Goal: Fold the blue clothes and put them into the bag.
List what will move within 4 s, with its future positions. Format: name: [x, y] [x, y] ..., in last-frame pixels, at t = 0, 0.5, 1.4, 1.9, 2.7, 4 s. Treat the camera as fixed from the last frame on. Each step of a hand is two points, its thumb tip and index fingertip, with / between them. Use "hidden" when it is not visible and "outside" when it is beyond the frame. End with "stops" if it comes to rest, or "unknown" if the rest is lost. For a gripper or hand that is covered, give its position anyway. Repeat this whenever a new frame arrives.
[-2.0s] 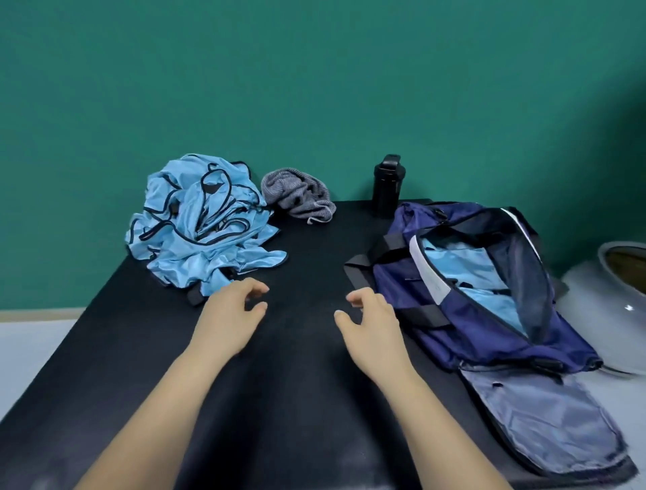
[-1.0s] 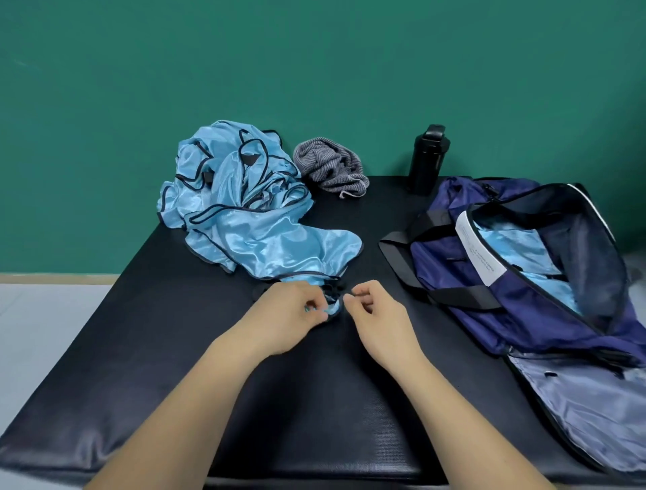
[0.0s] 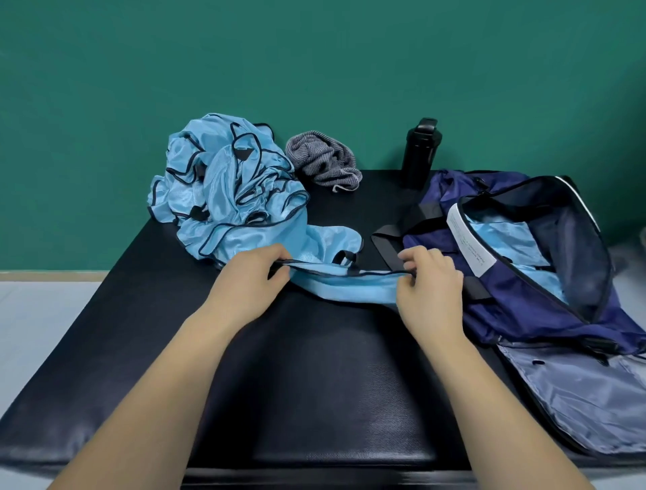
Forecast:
light blue sports bib with black trim: [323, 265] [309, 270] [349, 440] outside hidden hidden
left hand: [287, 267]/[291, 264] [311, 309]/[319, 284] [166, 271]/[185, 268] unknown
right hand: [412, 283]/[403, 260] [362, 303]/[351, 298] [438, 349]/[436, 302] unknown

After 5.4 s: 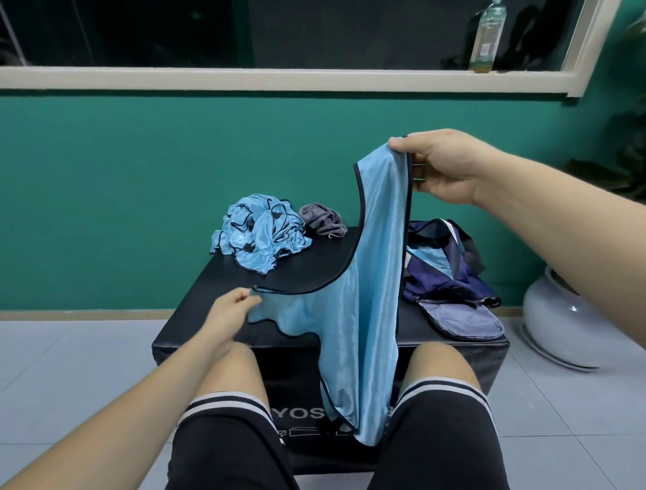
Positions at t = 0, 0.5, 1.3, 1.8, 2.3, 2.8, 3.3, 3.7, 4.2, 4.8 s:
light blue sports bib with black trim: [358, 308] [322, 316] [323, 237] [319, 192] [324, 250] [324, 266] [325, 284] [326, 287] [318, 306] [318, 306]
left hand: [261, 300]/[260, 304] [229, 198]/[229, 196] [214, 53]/[220, 63] outside [244, 98]/[241, 114] [277, 176]/[272, 185] [285, 212]/[278, 219] [286, 216]/[278, 220] [305, 264]/[304, 255] [271, 287]/[269, 279]
right hand: [387, 146]/[391, 149] [400, 153]/[406, 158] [453, 60]/[460, 62] outside [426, 84]/[431, 83] [385, 174]/[387, 174] [365, 202]/[367, 202] [363, 207]/[363, 205] [342, 265]/[342, 255] [330, 284]/[336, 274]

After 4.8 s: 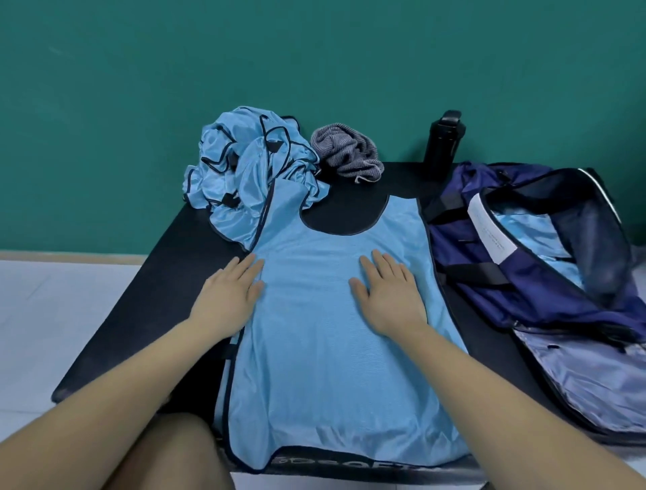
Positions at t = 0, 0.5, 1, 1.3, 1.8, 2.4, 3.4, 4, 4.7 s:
light blue sports bib with black trim: [328, 323] [328, 323] [329, 328] [329, 328] [328, 326] [337, 322] [337, 322] [337, 322] [335, 311]
left hand: [259, 280]/[258, 260] [275, 310]/[280, 282] [239, 341]/[227, 344] [226, 339]/[217, 344] [215, 355]/[209, 353] [284, 303]/[294, 275] [311, 280]/[313, 262] [313, 279]/[314, 262] [292, 227]/[296, 220]
right hand: [357, 278]/[367, 256] [354, 289]/[363, 263] [368, 296]/[376, 272] [367, 296]/[376, 271] [368, 297]/[376, 272] [363, 288]/[373, 267] [445, 289]/[452, 277] [538, 258]/[542, 256] [388, 210]/[382, 213]

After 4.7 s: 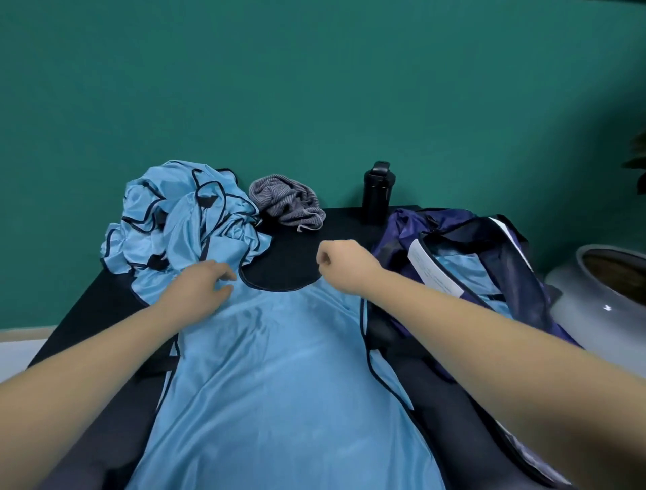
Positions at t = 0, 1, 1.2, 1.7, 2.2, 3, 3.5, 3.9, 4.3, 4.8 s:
light blue sports bib with black trim: [283, 379] [278, 367] [278, 354] [265, 335] [264, 389] [271, 420] [271, 415] [271, 415] [273, 414] [244, 394]
left hand: [228, 289]/[232, 281] [216, 239]/[211, 240] [197, 215]/[186, 218] [156, 148]/[148, 154] [134, 280]/[129, 284] outside [150, 462]/[152, 466] [175, 351]/[169, 330] [155, 356]/[161, 355] [97, 396]/[78, 411]
right hand: [328, 264]/[323, 268] [332, 240]/[339, 237] [326, 214]/[329, 211] [345, 160]/[351, 154] [362, 266]/[360, 261] [402, 477]/[391, 470] [386, 432]/[388, 437] [375, 381]/[392, 370] [360, 365]/[378, 364] [329, 295]/[334, 296]

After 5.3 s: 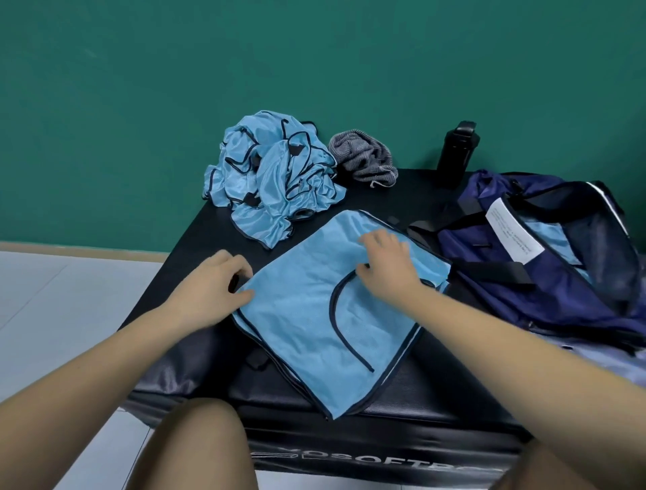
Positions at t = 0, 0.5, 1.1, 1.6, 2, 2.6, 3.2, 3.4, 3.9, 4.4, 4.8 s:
light blue sports bib with black trim: [333, 303] [336, 305] [329, 315] [332, 307] [340, 323] [358, 298] [353, 294] [353, 294] [348, 292] [355, 292] [343, 305]
left hand: [250, 294]/[248, 284] [234, 311]/[246, 305] [219, 373]/[230, 358] [219, 368]/[236, 353] [224, 352]/[230, 344] [316, 237]/[306, 222] [310, 242]/[291, 232] [314, 241]/[299, 224] [408, 361]/[406, 334] [368, 349]/[366, 342] [290, 329]/[291, 325]
right hand: [365, 265]/[363, 246] [346, 417]/[348, 375] [353, 402]/[354, 393] [363, 379]/[364, 375] [384, 350]/[408, 368] [428, 263]/[439, 280] [421, 270]/[422, 264] [414, 271]/[414, 251] [401, 279]/[404, 257] [413, 296]/[420, 284] [390, 347]/[395, 321]

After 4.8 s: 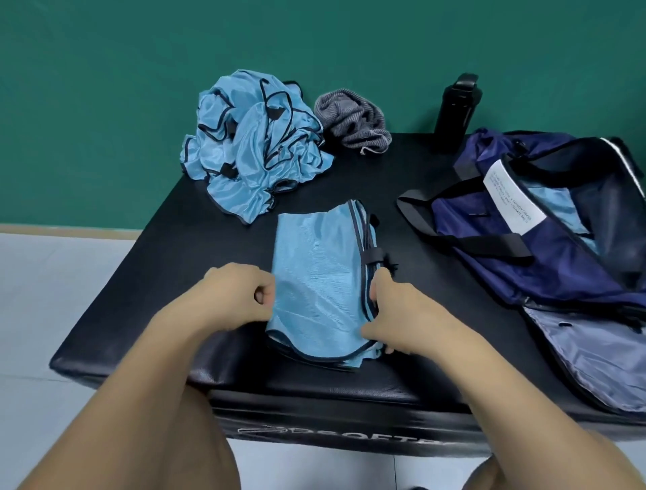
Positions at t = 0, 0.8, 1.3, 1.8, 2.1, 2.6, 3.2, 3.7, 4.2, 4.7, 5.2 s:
light blue sports bib with black trim: [323, 283] [325, 283] [325, 271] [324, 264] [324, 261] [326, 252] [326, 247] [315, 271] stops
left hand: [264, 310]/[264, 306] [304, 367]/[304, 351] [304, 338]/[300, 329] [293, 295]/[302, 289] [289, 285]/[295, 284] [326, 288]/[319, 260] [279, 245]/[286, 239] [264, 249]/[251, 268] [276, 242]/[269, 244] [290, 255]/[282, 248] [324, 301]/[320, 299]
right hand: [370, 327]/[377, 299] [346, 379]/[339, 335] [323, 352]/[332, 332] [351, 302]/[343, 293] [367, 286]/[366, 281] [355, 274]/[353, 277] [378, 254]/[385, 257] [354, 245]/[356, 240] [366, 267]/[377, 231] [357, 262]/[370, 259] [375, 288]/[376, 287]

